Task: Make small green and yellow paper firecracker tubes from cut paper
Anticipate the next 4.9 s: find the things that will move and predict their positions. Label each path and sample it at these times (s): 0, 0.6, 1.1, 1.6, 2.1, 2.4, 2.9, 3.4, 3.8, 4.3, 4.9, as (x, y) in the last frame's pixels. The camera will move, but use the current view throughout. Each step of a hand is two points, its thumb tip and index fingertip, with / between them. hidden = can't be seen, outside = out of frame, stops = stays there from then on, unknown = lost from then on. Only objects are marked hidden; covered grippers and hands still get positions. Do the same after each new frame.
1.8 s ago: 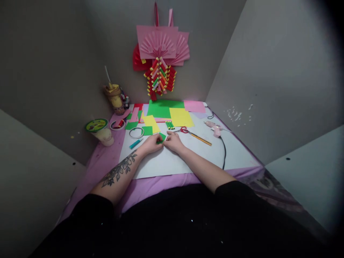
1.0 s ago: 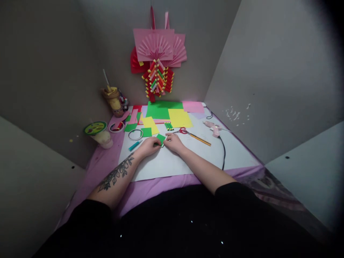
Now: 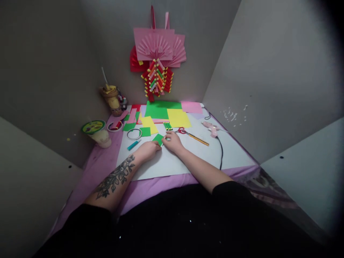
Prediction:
left hand: (157, 151)/(162, 152) (157, 151)/(161, 152) (158, 151)/(162, 152) (158, 151)/(161, 153) (157, 151)/(160, 152) (157, 150)/(161, 152) (159, 150)/(162, 150) (158, 147)/(163, 146) (163, 144)/(165, 139) (163, 145)/(165, 140) (164, 146)/(165, 137)

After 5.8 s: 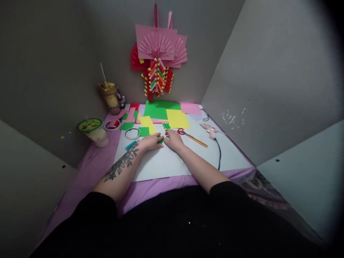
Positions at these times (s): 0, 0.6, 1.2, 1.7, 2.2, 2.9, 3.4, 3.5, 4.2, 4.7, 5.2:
green paper square with white taped edge: (160, 140) (160, 140) (157, 141) (153, 141) (153, 141) (154, 141) (154, 142) (154, 141) (154, 141) (153, 141) (158, 138)
left hand: (163, 146)/(164, 138) (162, 147)/(162, 137) (154, 142)/(156, 143) (149, 152)/(154, 152) (148, 151)/(154, 153) (150, 150)/(154, 150) (150, 152)/(153, 153) stops
right hand: (166, 137)/(166, 135) (165, 137)/(169, 130) (165, 139)/(159, 139) (159, 148)/(154, 150) (163, 145)/(159, 148) (164, 145)/(159, 148) (163, 147)/(160, 148) (163, 147)/(160, 148) (164, 146)/(161, 145) (157, 149)/(153, 150) (166, 144)/(163, 145)

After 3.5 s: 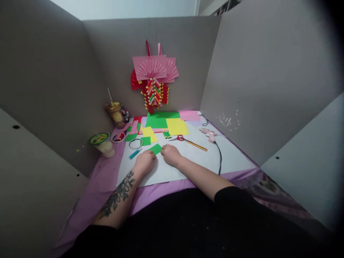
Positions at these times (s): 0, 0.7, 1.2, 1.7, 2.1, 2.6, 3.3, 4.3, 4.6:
green paper square with white taped edge: (155, 149) (155, 149) (155, 149) (160, 146) (156, 148) (158, 149) (160, 145) (165, 136) (164, 137)
left hand: (152, 159)/(156, 160) (152, 160)/(154, 162) (152, 159)/(155, 161) (152, 160)/(155, 161) (154, 158)/(159, 156) (154, 159)/(159, 158) (154, 153)/(154, 145) (166, 145)/(161, 140) (166, 145)/(160, 141)
right hand: (164, 154)/(163, 155) (165, 152)/(163, 153) (159, 156)/(156, 158) (167, 151)/(165, 152) (162, 153)/(160, 154) (169, 149)/(165, 150) (164, 144)/(162, 143) (165, 140)/(168, 143) (169, 136)/(173, 141)

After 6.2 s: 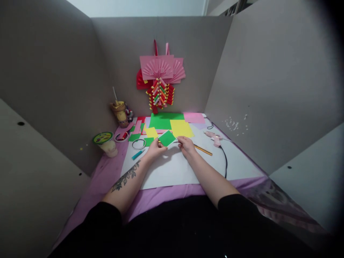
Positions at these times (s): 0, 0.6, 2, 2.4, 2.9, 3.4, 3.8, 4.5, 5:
green paper square with white taped edge: (167, 139) (168, 139) (170, 152) (167, 160) (165, 154) (164, 149) (170, 147) (166, 149) (165, 150)
left hand: (168, 148)/(163, 144) (168, 149)/(163, 144) (163, 147)/(162, 150) (167, 150)/(166, 153) (162, 144)/(161, 147) (159, 141)/(158, 144) (160, 141)/(159, 143) (138, 144)/(140, 144) (136, 146)/(138, 147)
right hand: (176, 137)/(178, 139) (169, 144)/(169, 144) (172, 142)/(172, 142) (169, 151)/(169, 152) (169, 145)/(168, 146) (174, 140)/(173, 141) (173, 142)/(175, 144) (171, 147)/(171, 139) (166, 154)/(164, 152)

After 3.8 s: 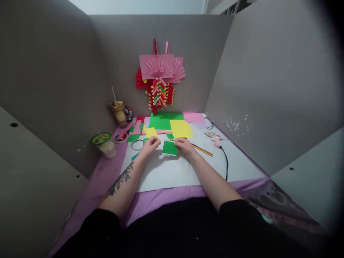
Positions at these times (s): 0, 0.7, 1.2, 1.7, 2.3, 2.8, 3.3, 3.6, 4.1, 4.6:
green paper square with white taped edge: (170, 148) (166, 150) (164, 151) (164, 150) (164, 150) (164, 150) (164, 148) (163, 147) (153, 140) (156, 143)
narrow yellow paper sheet: (152, 133) (152, 133) (152, 133) (152, 133) (152, 133) (152, 133) (149, 134) (162, 120) (166, 140) (167, 144)
left hand: (160, 142)/(159, 144) (138, 145)/(139, 144) (136, 147)/(138, 148) (135, 143)/(136, 143) (142, 152)/(140, 150) (145, 147)/(145, 144) (169, 171)/(172, 158) (166, 164)/(168, 152) (156, 151)/(157, 143) (159, 154)/(161, 147)
right hand: (173, 143)/(175, 145) (171, 148)/(171, 140) (166, 155)/(164, 153) (164, 157)/(162, 151) (165, 156)/(164, 154) (164, 148)/(162, 145) (154, 141)/(154, 139) (167, 125)/(168, 127) (172, 147)/(175, 141) (171, 148)/(171, 147)

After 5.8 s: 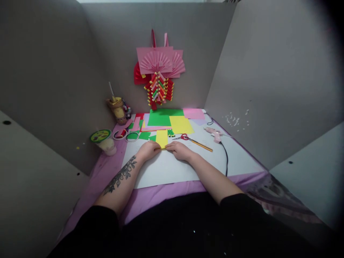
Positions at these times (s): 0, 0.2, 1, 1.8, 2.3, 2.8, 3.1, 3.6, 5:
teal craft knife: (135, 144) (136, 143) (137, 140) (128, 140) stops
left hand: (160, 150)/(161, 150) (160, 149)/(160, 151) (139, 147)/(141, 143) (160, 150)/(160, 152) (159, 149)/(160, 151) (158, 148)/(158, 151) (158, 148)/(157, 151) (157, 149)/(156, 151) (156, 152)/(157, 154)
right hand: (171, 150)/(164, 152) (171, 149)/(166, 150) (167, 148)/(166, 149) (167, 148)/(166, 150) (167, 148)/(165, 150) (170, 147)/(168, 149) (170, 147)/(168, 149) (171, 148)/(169, 147) (171, 150)/(171, 152)

